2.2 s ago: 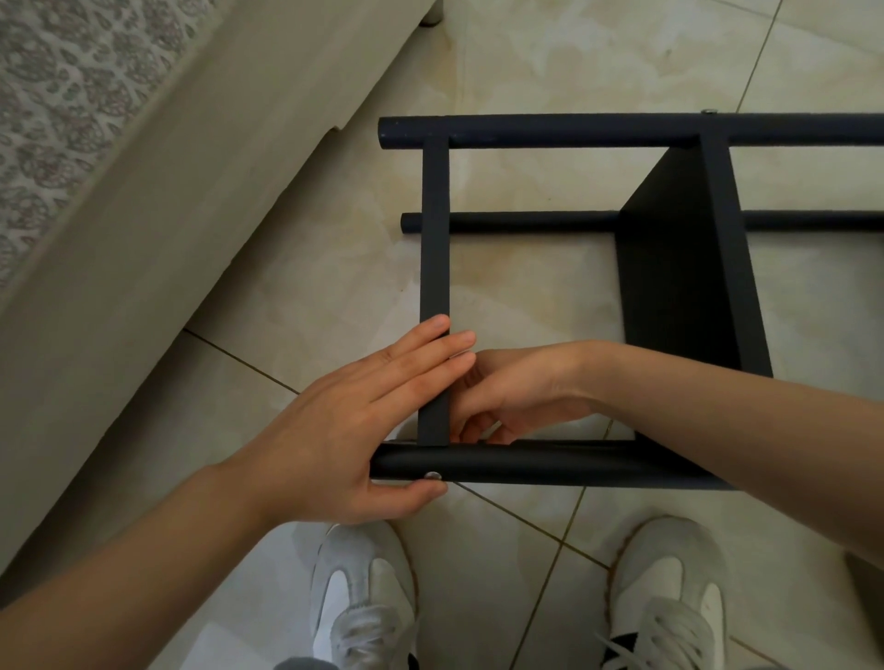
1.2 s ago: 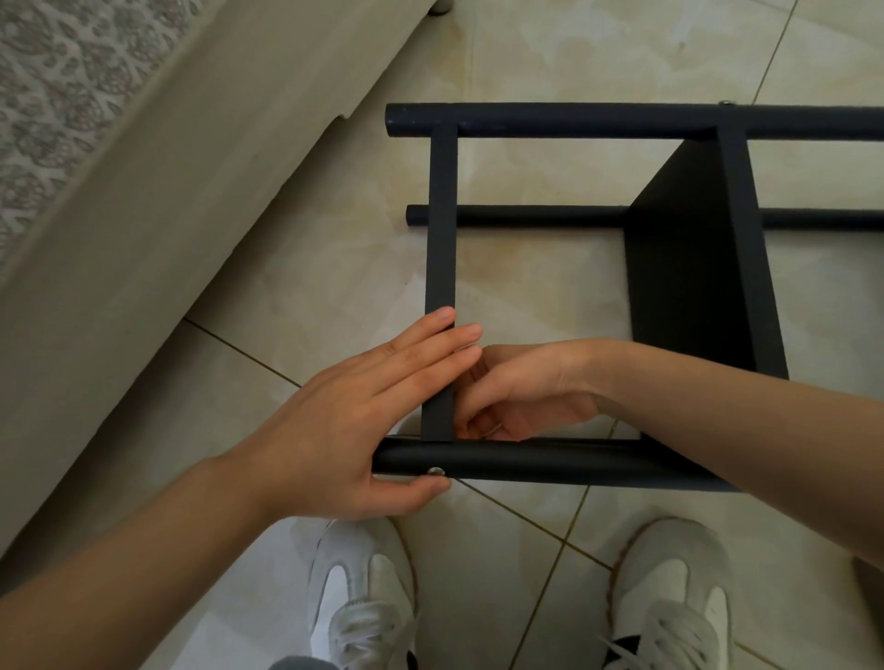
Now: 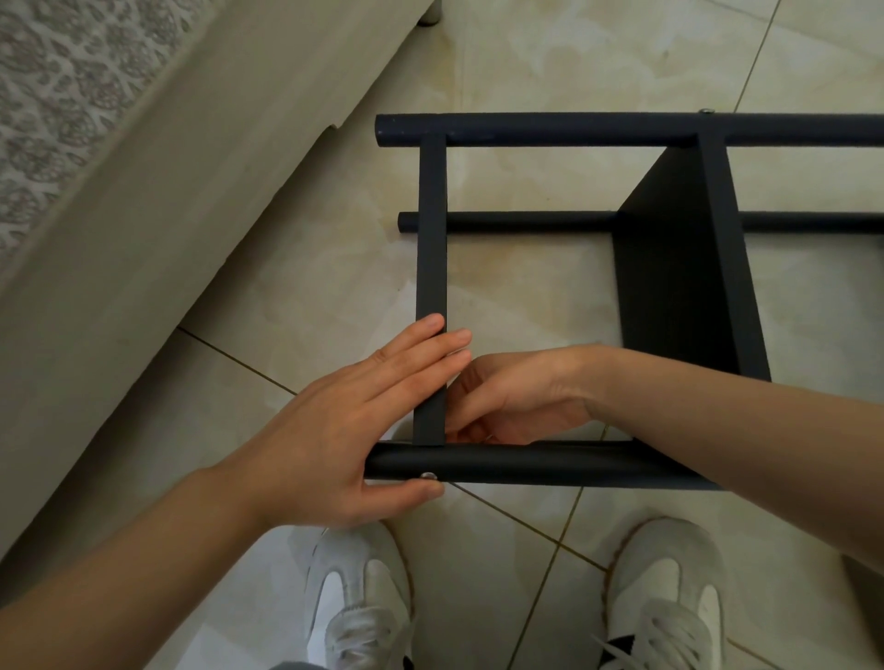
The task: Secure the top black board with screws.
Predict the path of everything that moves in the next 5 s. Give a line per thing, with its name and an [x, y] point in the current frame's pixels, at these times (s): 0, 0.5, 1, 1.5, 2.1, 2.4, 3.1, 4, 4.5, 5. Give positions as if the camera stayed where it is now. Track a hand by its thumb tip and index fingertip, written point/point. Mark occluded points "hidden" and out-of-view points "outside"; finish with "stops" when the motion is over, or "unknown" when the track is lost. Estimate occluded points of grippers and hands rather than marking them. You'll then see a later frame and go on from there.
black three-tier shelf rack: [688, 292] [686, 291] [689, 306] [713, 343] [861, 343] outside hidden hidden hidden hidden
left hand: [446, 473]/[462, 344] [446, 472]/[465, 344] [445, 490]/[390, 330] [442, 460]/[416, 372] [466, 483]/[434, 365] [510, 327]/[457, 210] unknown
right hand: [436, 433]/[413, 441] [435, 432]/[417, 440] [453, 417]/[433, 431] [518, 455]/[490, 436] [619, 499]/[591, 465] [738, 419]/[708, 381] unknown

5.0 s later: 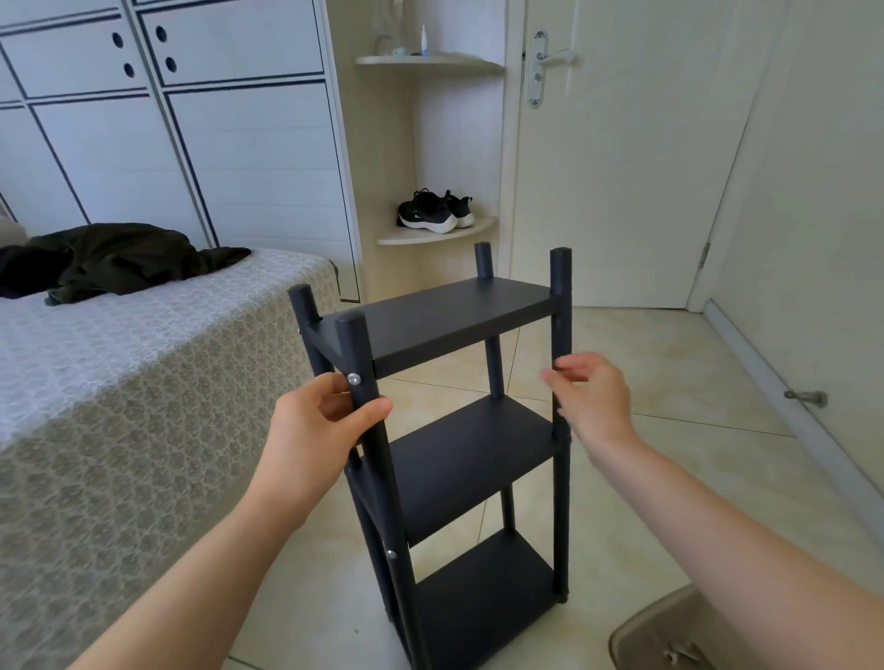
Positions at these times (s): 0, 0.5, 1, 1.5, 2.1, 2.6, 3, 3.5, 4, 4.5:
black three-tier shelf rack: [459, 463] [454, 467] [451, 463] [456, 481] [462, 487] [478, 474] [479, 465] [479, 468] [480, 471] [479, 475]
left hand: [384, 403]/[375, 390] [363, 418]/[360, 401] [338, 376]/[336, 360] [322, 383]/[323, 367] [433, 428]/[431, 441] [575, 410]/[578, 411] [577, 392]/[579, 382] [588, 402]/[584, 380] [588, 406]/[578, 407] [590, 406]/[579, 413]
right hand: [546, 368]/[556, 361] [561, 370]/[567, 353] [562, 381]/[567, 369] [559, 453]/[570, 430] [564, 451]/[569, 429] [625, 367]/[616, 318] [614, 360]/[597, 323] [608, 356]/[588, 319] [600, 357]/[588, 324] [614, 357]/[605, 342]

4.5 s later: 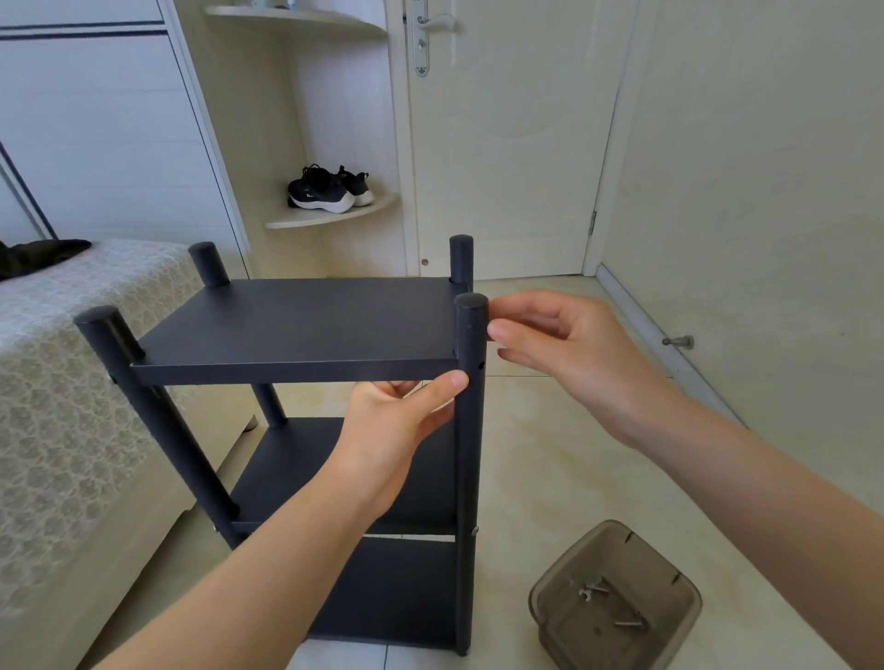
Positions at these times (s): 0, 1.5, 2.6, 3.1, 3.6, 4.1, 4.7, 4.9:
black three-tier shelf rack: [354, 475] [374, 481] [385, 470] [385, 471] [365, 483] [356, 487] [363, 478] [362, 477]
silver screw: [598, 589] [598, 589] hidden hidden hidden [506, 436] [524, 382] [516, 384]
translucent brown plastic bin: [615, 601] [578, 634] [562, 606] stops
right hand: [489, 324]/[478, 309] outside/[514, 669] [523, 632]/[522, 619] [525, 631]/[524, 632] [557, 588]/[556, 591] [518, 440]/[506, 437] [533, 402]/[526, 388] [525, 404]/[520, 391]

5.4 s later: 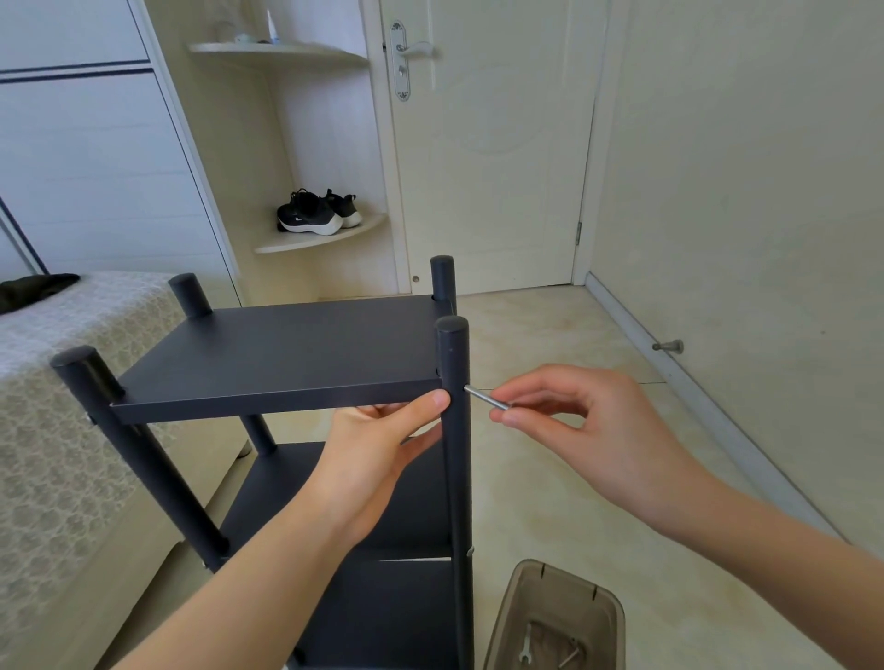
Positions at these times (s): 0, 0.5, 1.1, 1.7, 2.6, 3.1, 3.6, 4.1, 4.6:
silver screw: [488, 398] [480, 396] [475, 392] [469, 387] [462, 383] [463, 383] [459, 382] [457, 382] [464, 372]
left hand: [447, 399]/[452, 392] [446, 399]/[452, 392] [447, 397]/[454, 389] [442, 390]/[450, 387] [440, 387]/[447, 382] [442, 390]/[447, 384] [442, 387]/[442, 392] [417, 375]/[397, 357] [457, 377]/[432, 343]
right hand: [497, 415]/[486, 402] [486, 410]/[473, 394] [473, 401]/[463, 385] [466, 395]/[473, 382] [455, 389]/[468, 383] [459, 382]/[464, 376] [455, 379]/[437, 329] [454, 382]/[440, 334] [460, 375]/[443, 337]

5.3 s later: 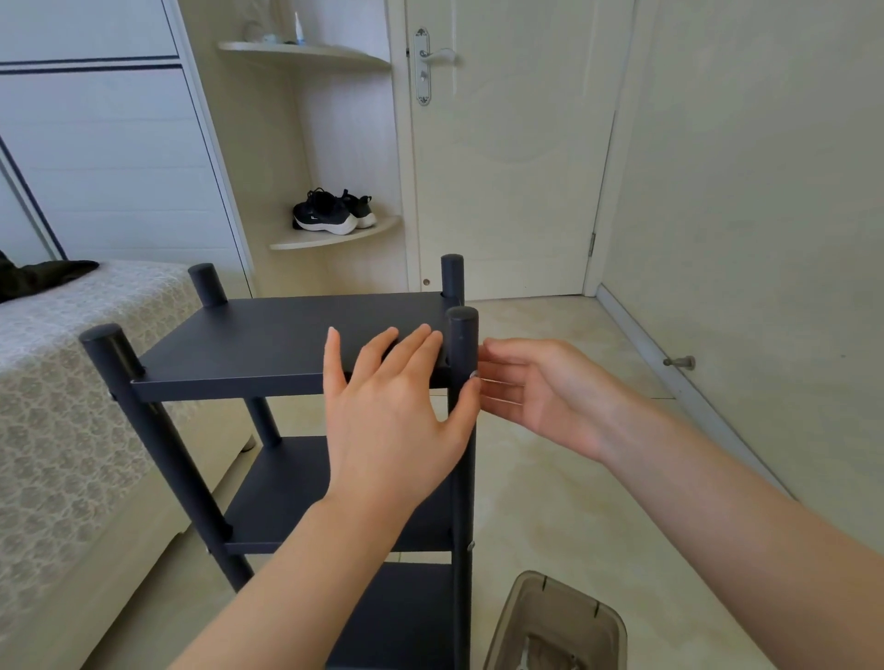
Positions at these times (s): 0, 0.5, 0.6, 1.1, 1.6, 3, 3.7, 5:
black three-tier shelf rack: [348, 495] [350, 500] [352, 501] [364, 502] [374, 497] [385, 505] [365, 511] [346, 495]
left hand: [472, 376]/[435, 344] [470, 375]/[435, 342] [470, 373]/[436, 342] [468, 370]/[439, 338] [467, 370]/[441, 346] [472, 377]/[444, 353] [479, 379]/[454, 350] [471, 367]/[449, 341]
right hand: [482, 350]/[463, 354] [523, 460]/[513, 466] [526, 502]/[521, 511] [530, 660]/outside outside outside [547, 614]/[553, 622] [463, 416]/[435, 432]

